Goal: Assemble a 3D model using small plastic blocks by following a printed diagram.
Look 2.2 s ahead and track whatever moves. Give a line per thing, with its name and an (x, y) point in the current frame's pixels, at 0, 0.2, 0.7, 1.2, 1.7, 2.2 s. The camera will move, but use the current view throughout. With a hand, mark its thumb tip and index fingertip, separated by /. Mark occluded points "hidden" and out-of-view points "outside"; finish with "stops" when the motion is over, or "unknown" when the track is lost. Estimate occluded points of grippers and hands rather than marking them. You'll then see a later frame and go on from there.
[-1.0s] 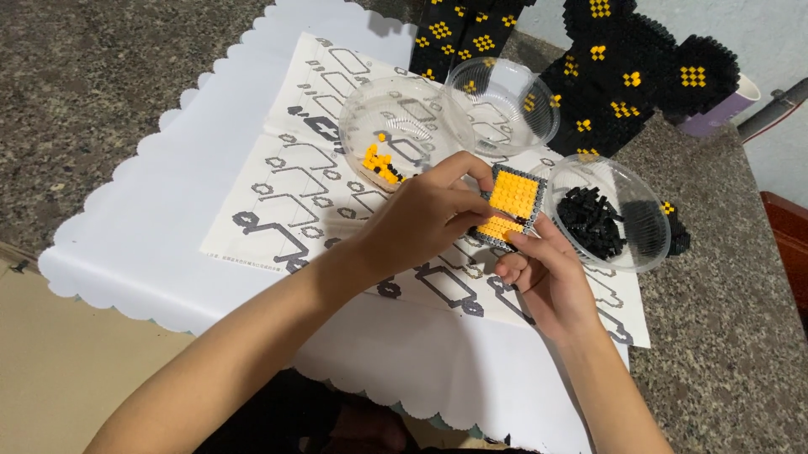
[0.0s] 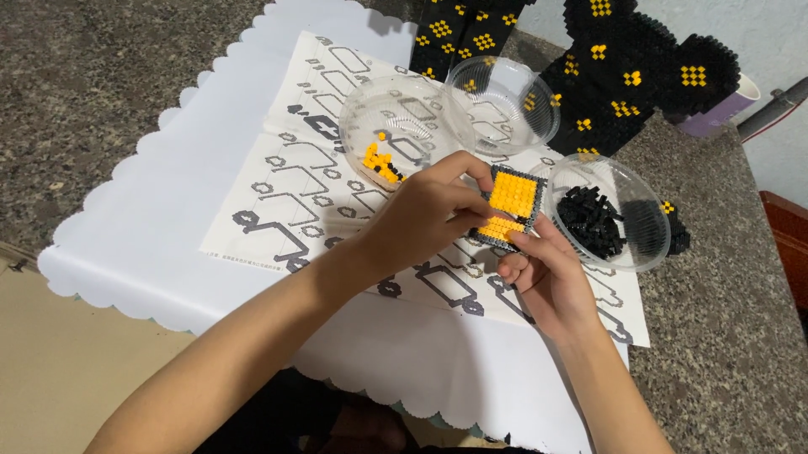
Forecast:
left hand: (485, 217)/(488, 212) (487, 216)/(488, 212) (488, 217)/(486, 215) (488, 215)/(492, 209) (492, 214)/(487, 189) (495, 225)/(494, 194)

